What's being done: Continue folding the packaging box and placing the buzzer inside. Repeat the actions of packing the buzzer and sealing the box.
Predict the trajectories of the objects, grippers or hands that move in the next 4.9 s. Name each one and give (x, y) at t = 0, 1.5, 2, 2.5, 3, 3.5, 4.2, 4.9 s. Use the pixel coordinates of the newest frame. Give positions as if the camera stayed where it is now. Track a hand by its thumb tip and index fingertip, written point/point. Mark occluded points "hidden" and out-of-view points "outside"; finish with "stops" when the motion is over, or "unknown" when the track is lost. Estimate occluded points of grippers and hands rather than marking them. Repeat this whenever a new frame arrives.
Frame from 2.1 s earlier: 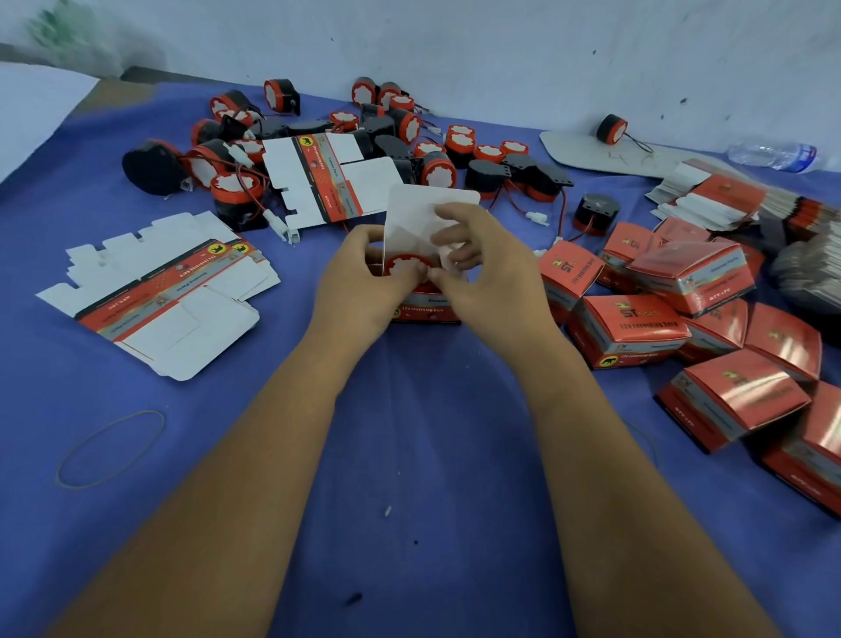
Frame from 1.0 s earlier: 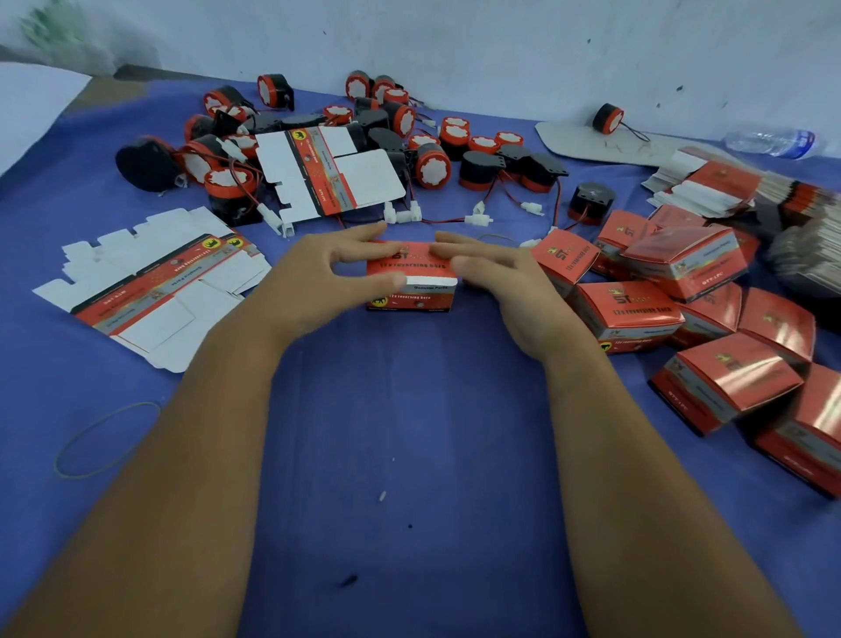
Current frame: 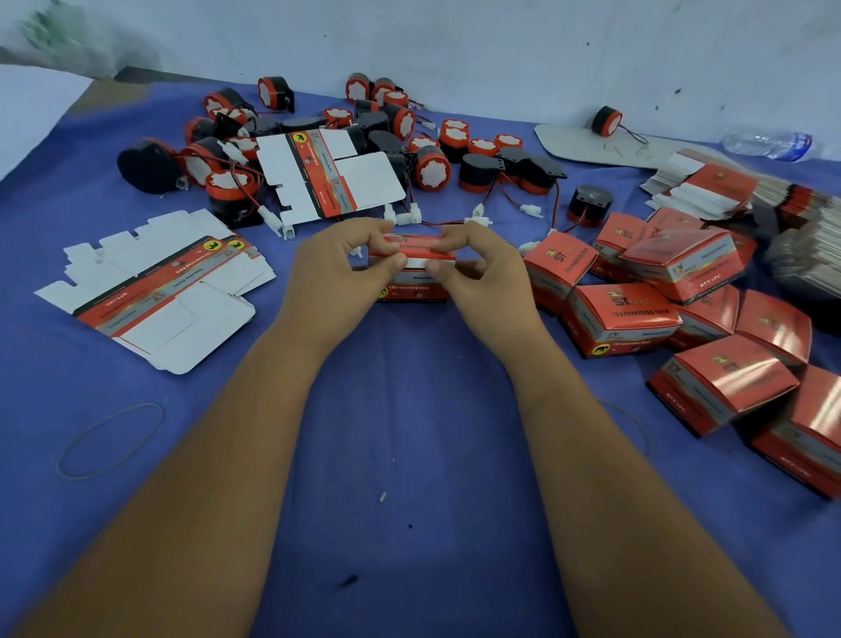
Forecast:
red printed packaging box: (413, 268) (406, 253) (465, 207) (638, 190) stops
red printed packaging box: (160, 285) (160, 285) (160, 285) (158, 288) (387, 279) (409, 193) (420, 232) (427, 218)
left hand: (396, 255)/(393, 256) (392, 270)/(381, 278) (397, 237)/(410, 210) (291, 273)/(266, 247) (412, 247)/(437, 235) (351, 188)/(354, 162) (408, 230)/(408, 219) (452, 300)/(435, 206)
right hand: (430, 262)/(434, 258) (423, 278)/(419, 278) (458, 219)/(519, 149) (451, 240)/(488, 163) (425, 253)/(463, 235) (458, 219)/(460, 191) (455, 231)/(444, 250) (477, 232)/(510, 185)

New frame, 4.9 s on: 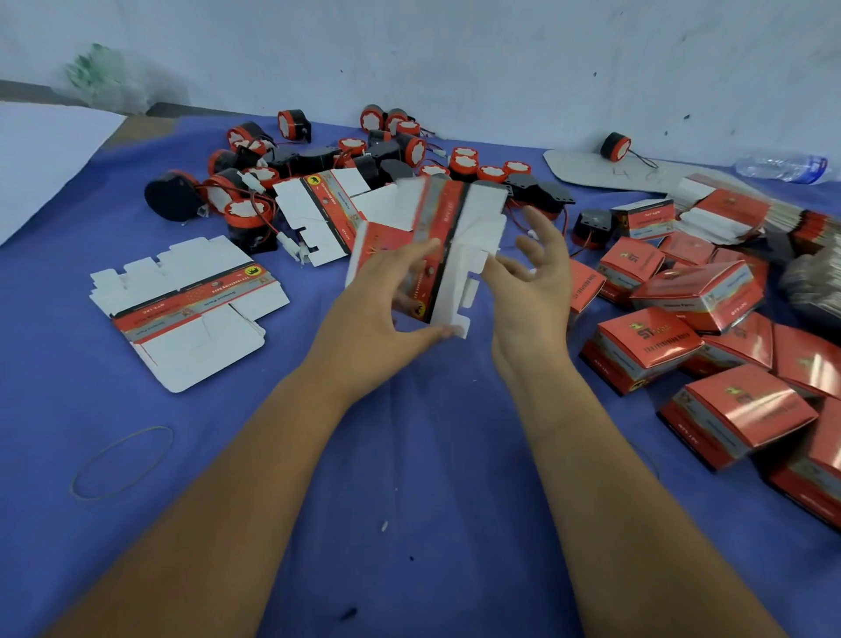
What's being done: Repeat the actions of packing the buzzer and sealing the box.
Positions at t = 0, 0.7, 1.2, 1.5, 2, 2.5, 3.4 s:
red printed packaging box: (431, 250) (404, 251) (419, 280) (413, 264) (425, 287) (421, 284) (418, 293)
left hand: (458, 326)/(441, 236) (425, 283)/(436, 218) (424, 302)/(426, 226) (407, 242)/(391, 201) (415, 258)/(407, 219) (384, 234)/(406, 209) (396, 275)/(407, 239)
right hand: (483, 259)/(516, 214) (428, 266)/(422, 277) (447, 262)/(448, 259) (427, 249)/(469, 193) (448, 267)/(441, 247) (453, 272)/(431, 241) (435, 288)/(429, 252)

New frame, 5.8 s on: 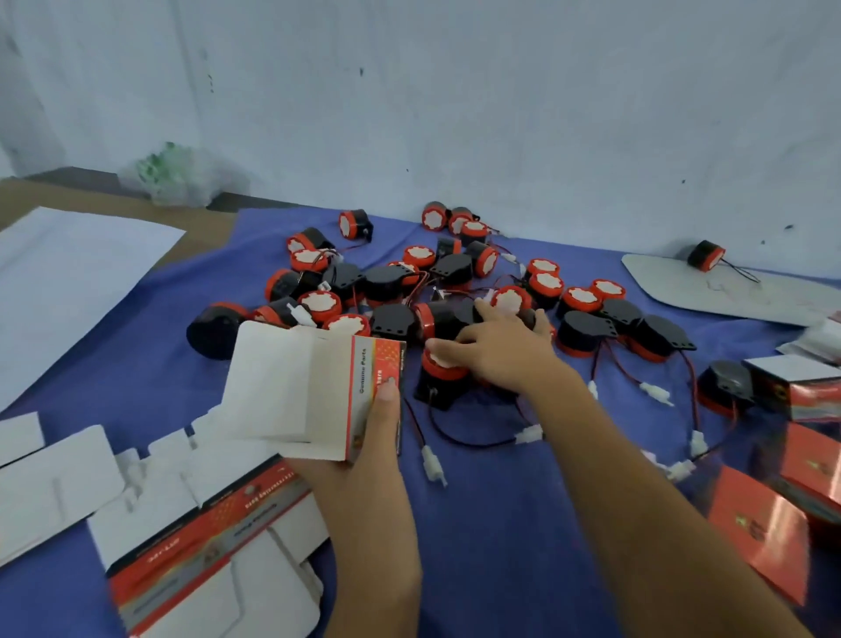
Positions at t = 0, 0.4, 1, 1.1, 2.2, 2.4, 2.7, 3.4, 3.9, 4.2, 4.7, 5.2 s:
red printed packaging box: hidden (398, 378) (513, 511) (517, 489) (563, 550) (550, 534) (549, 542) (545, 541) (544, 531) (539, 531) (541, 512) (548, 513)
red and black buzzer: (509, 308) (559, 456) (559, 512) (547, 546) (558, 558) (553, 546) (547, 553) (541, 559) (526, 541) (523, 539) (531, 521) (536, 517)
right hand: (424, 340)/(447, 353) (542, 452)/(555, 404) (548, 518)/(575, 449) (566, 505)/(545, 455) (622, 480)/(627, 473) (650, 495)/(650, 477) (614, 512)/(607, 491) (581, 528)/(574, 526) (599, 523)/(590, 532) (563, 510)/(548, 473) (582, 510)/(578, 522) (585, 525)/(617, 498)

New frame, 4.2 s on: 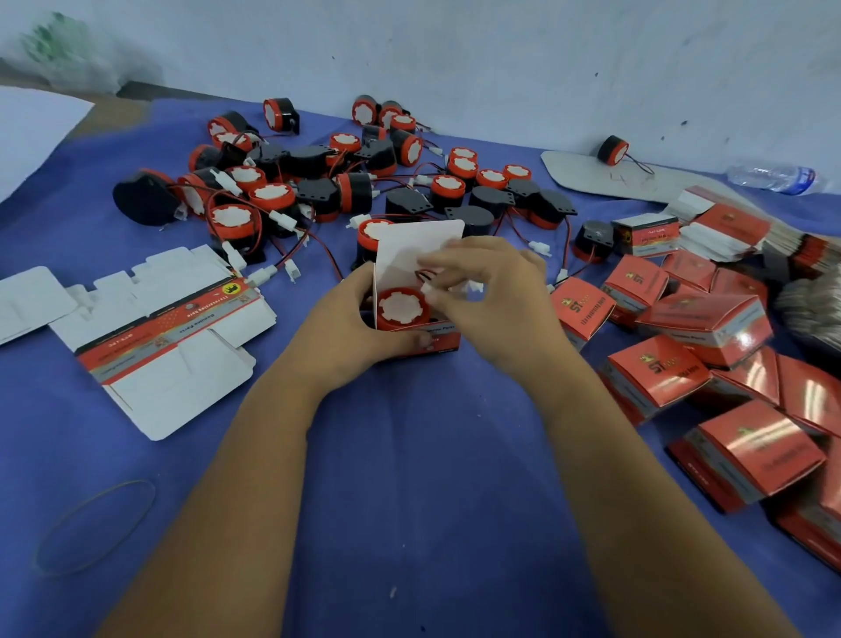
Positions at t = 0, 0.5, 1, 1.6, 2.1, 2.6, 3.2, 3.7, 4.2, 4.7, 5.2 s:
red printed packaging box: (417, 309) (422, 302) (429, 305) (436, 318) (429, 320) (428, 323) (422, 323) (430, 321) (451, 313) (444, 306) (492, 271)
left hand: (434, 339)/(417, 274) (430, 334)/(408, 255) (390, 259)/(415, 262) (400, 293)/(424, 280) (408, 310)/(419, 281) (415, 307)/(427, 282) (386, 310)/(416, 279) (398, 312)/(410, 274) (438, 329)/(445, 310) (428, 315)/(439, 314) (385, 304)/(415, 263)
right hand: (430, 287)/(420, 264) (452, 299)/(450, 308) (452, 306)/(471, 281) (468, 300)/(485, 260) (436, 328)/(427, 295) (435, 314)/(432, 294) (445, 308)/(443, 297) (457, 312)/(456, 299) (460, 327)/(464, 326) (471, 341)/(457, 325) (482, 297)/(509, 261)

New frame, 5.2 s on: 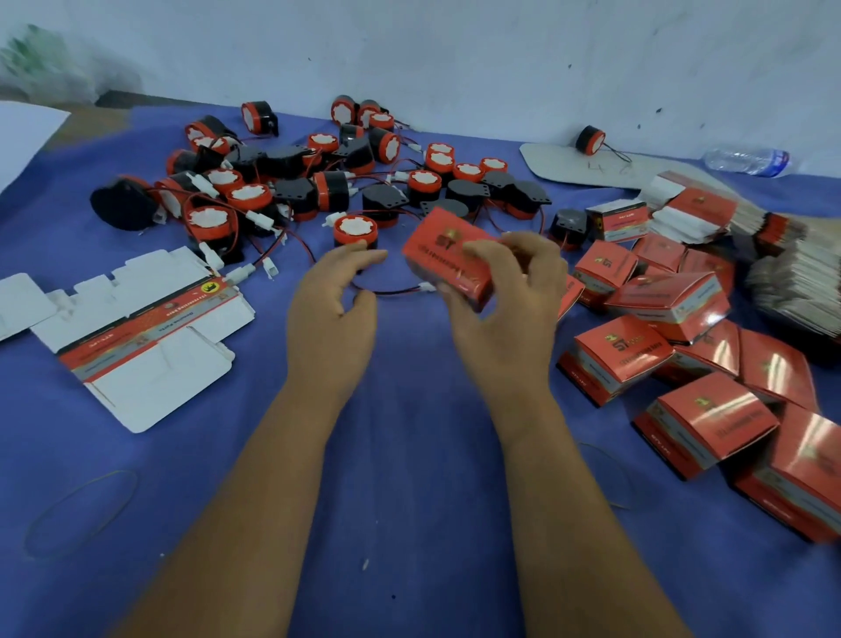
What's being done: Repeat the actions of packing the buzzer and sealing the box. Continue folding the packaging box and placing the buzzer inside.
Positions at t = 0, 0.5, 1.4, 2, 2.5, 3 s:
red printed packaging box: (453, 257) (609, 251) stops
red printed packaging box: (147, 330) (130, 342) (376, 254) (401, 267) (433, 264) (401, 256)
left hand: (357, 294)/(384, 254) (272, 306)/(218, 262) (358, 237)/(322, 175) (342, 269)/(359, 261) (398, 276)/(414, 247) (414, 290)/(384, 194)
right hand: (450, 283)/(474, 247) (471, 285)/(499, 231) (415, 287)/(419, 258) (444, 279)/(436, 284) (453, 272)/(494, 216) (449, 317)/(440, 236)

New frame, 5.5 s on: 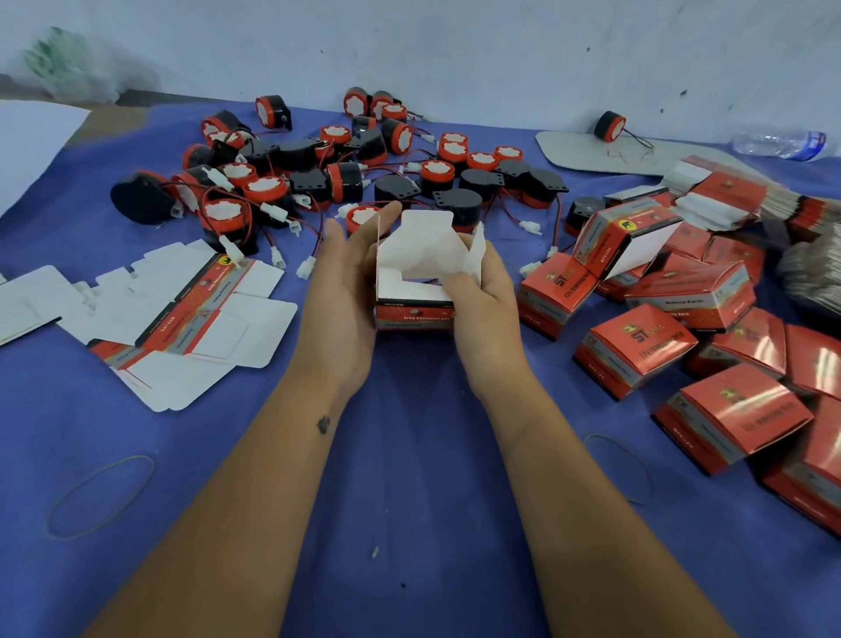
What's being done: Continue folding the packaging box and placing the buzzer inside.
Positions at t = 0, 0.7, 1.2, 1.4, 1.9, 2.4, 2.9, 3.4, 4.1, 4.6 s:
red printed packaging box: (420, 279) (413, 286) (412, 288) (416, 289) (419, 285) (410, 260) (261, 204) (247, 205) (397, 263) (393, 261)
red and black buzzer: (364, 218) (364, 218) (364, 218) (364, 218) (364, 218) (364, 218) (364, 218) (348, 222) (396, 274) (389, 270)
left hand: (349, 209)/(397, 205) (381, 253)/(387, 225) (378, 237)/(407, 238) (399, 272)/(403, 230) (373, 251)/(394, 226) (379, 234)/(399, 239) (305, 225)/(255, 233) (293, 224)/(236, 231) (398, 315)/(389, 251) (408, 306)/(393, 248)
right hand: (444, 278)/(436, 239) (433, 267)/(440, 230) (441, 265)/(432, 246) (429, 282)/(441, 258) (448, 257)/(438, 241) (423, 302)/(425, 253) (397, 248)/(408, 199) (335, 246)/(367, 196) (408, 305)/(380, 243) (406, 259)/(397, 235)

